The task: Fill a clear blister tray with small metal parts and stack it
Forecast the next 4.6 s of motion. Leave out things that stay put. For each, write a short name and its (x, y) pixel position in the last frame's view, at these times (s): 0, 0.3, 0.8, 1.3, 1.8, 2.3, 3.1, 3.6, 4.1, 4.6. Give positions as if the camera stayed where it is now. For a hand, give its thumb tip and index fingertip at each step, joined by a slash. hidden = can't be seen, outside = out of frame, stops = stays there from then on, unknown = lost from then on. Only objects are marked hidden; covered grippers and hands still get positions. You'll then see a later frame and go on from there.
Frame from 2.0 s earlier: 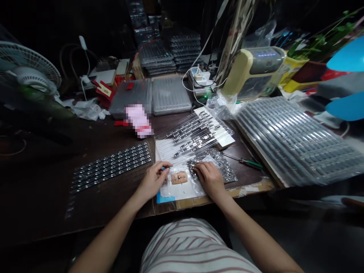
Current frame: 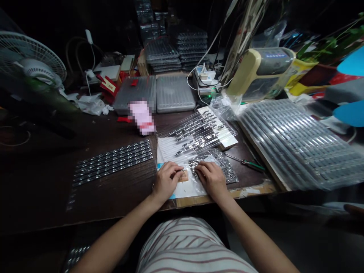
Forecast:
small dark metal clasp: (180, 171) hidden hidden hidden (162, 157) (152, 159) (122, 172) stops
small dark metal clasp: hidden hidden hidden hidden hidden hidden (175, 152) (172, 174) (179, 177) (172, 173)
left hand: (182, 171)/(183, 169) (187, 176)/(189, 174) (187, 176)/(189, 176) (186, 176)/(188, 175) (161, 156)/(162, 153) (153, 158)/(152, 156) (178, 152)/(178, 151) (175, 175)/(177, 172) (180, 177)/(182, 173) (172, 171)/(175, 169)
right hand: (197, 170)/(196, 168) (200, 170)/(197, 170) (204, 168)/(196, 163) (202, 168)/(196, 166) (186, 175)/(186, 175) (178, 176)/(177, 175) (198, 170)/(196, 169) (202, 171)/(195, 167) (200, 171)/(195, 168) (179, 175)/(179, 174)

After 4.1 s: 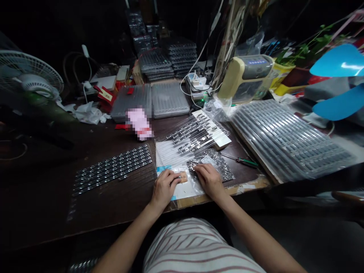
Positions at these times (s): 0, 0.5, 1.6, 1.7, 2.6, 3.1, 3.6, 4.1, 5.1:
small dark metal clasp: (178, 178) (172, 175) hidden hidden (134, 173) stops
small dark metal clasp: hidden hidden hidden hidden hidden (174, 153) (169, 178) (177, 178) (173, 175)
left hand: (179, 178)/(181, 175) (171, 173)/(174, 171) (185, 178)/(187, 176) (185, 178)/(187, 176) (140, 168)/(140, 166) (179, 151)/(179, 151) (173, 177)/(175, 175) (179, 178)/(180, 176) (174, 174)/(176, 173)
right hand: (198, 171)/(192, 168) (178, 177)/(178, 176) (198, 171)/(195, 171) (199, 171)/(194, 168) (177, 178)/(176, 177) (200, 178)/(195, 170) (196, 170)/(194, 170) (196, 171)/(192, 169) (181, 176)/(178, 171)

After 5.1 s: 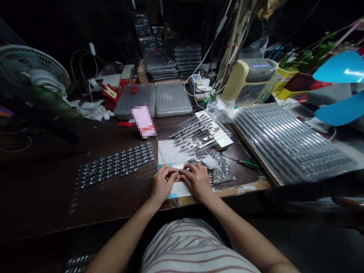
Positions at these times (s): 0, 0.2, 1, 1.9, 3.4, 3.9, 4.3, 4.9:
small dark metal clasp: (175, 172) (172, 173) hidden hidden (117, 176) stops
left hand: (176, 172)/(178, 171) (177, 171)/(179, 170) (188, 176)/(189, 174) (185, 173)/(187, 172) (177, 175)/(179, 173) (180, 176)/(182, 174) (176, 172)/(178, 171) (186, 174)/(188, 172)
right hand: (183, 175)/(180, 170) (196, 173)/(190, 167) (201, 170)/(200, 171) (199, 170)/(195, 168) (197, 171)/(193, 168) (198, 171)/(193, 168) (181, 175)/(181, 174) (198, 169)/(196, 169)

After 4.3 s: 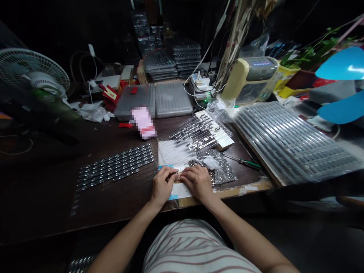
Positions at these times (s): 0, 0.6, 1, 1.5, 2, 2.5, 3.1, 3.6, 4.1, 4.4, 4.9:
small dark metal clasp: (174, 175) (174, 174) (174, 172) (175, 171) (133, 173) hidden hidden hidden hidden hidden hidden
small dark metal clasp: hidden hidden hidden hidden hidden hidden hidden (157, 147) (163, 163) (167, 169) (173, 178)
left hand: (177, 173)/(179, 172) (186, 175)/(188, 173) (188, 177)/(189, 176) (177, 169)/(180, 168) (139, 168)/(140, 167) (164, 140)/(165, 141) (157, 141)/(162, 140) (158, 149)/(159, 147) (166, 165)/(168, 161) (170, 172)/(172, 167) (176, 177)/(177, 175)
right hand: (182, 176)/(182, 175) (198, 170)/(197, 169) (201, 169)/(198, 169) (189, 174)/(189, 173) (180, 176)/(179, 176) (193, 175)/(188, 168) (197, 169)/(194, 169) (198, 169)/(194, 168) (197, 170)/(194, 168) (197, 170)/(193, 168) (195, 171)/(191, 170)

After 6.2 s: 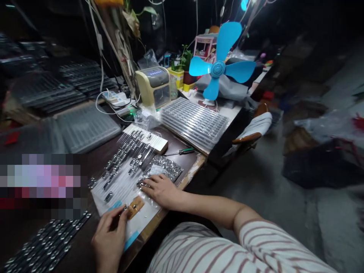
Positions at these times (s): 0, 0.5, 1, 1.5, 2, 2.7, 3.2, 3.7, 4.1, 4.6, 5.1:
small dark metal clasp: (123, 211) (110, 215) (97, 220) (81, 226) (55, 247) hidden hidden hidden hidden hidden hidden
small dark metal clasp: (109, 197) (109, 197) (109, 197) (109, 197) (109, 197) (109, 197) (98, 200) (122, 212) (132, 207) (130, 205) (122, 211)
left hand: (125, 210)/(124, 208) (133, 201)/(135, 198) (136, 203)/(137, 199) (92, 215)/(94, 212) (63, 238)/(60, 234) (83, 213)/(86, 211) (91, 203)/(95, 200) (121, 211)/(123, 207) (130, 208)/(130, 203) (127, 207)/(128, 204) (121, 208)/(123, 206)
right hand: (145, 193)/(140, 189) (143, 190)/(141, 189) (143, 190)/(143, 190) (139, 195)/(136, 196) (126, 210)/(126, 210) (146, 189)/(145, 188) (145, 188)/(144, 187) (149, 185)/(142, 186) (147, 185)/(142, 186) (135, 198)/(136, 198) (137, 200)/(129, 196)

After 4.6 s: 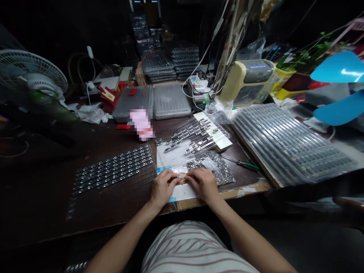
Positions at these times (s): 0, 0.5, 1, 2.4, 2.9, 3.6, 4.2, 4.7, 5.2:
small dark metal clasp: (178, 177) (172, 178) hidden (138, 170) hidden hidden hidden hidden hidden
small dark metal clasp: hidden hidden hidden hidden (164, 148) (177, 178) (178, 180) (171, 177) hidden
left hand: (179, 178)/(180, 176) (175, 175)/(176, 174) (184, 176)/(186, 175) (143, 166)/(144, 165) (167, 148)/(166, 149) (179, 179)/(181, 176) (179, 179)/(182, 178) (174, 175)/(176, 174) (186, 177)/(188, 176)
right hand: (188, 175)/(187, 175) (187, 177)/(182, 170) (198, 172)/(196, 171) (183, 176)/(180, 171) (188, 174)/(187, 174) (192, 174)/(188, 173) (187, 175)/(188, 175) (188, 177)/(183, 170) (198, 171)/(196, 171)

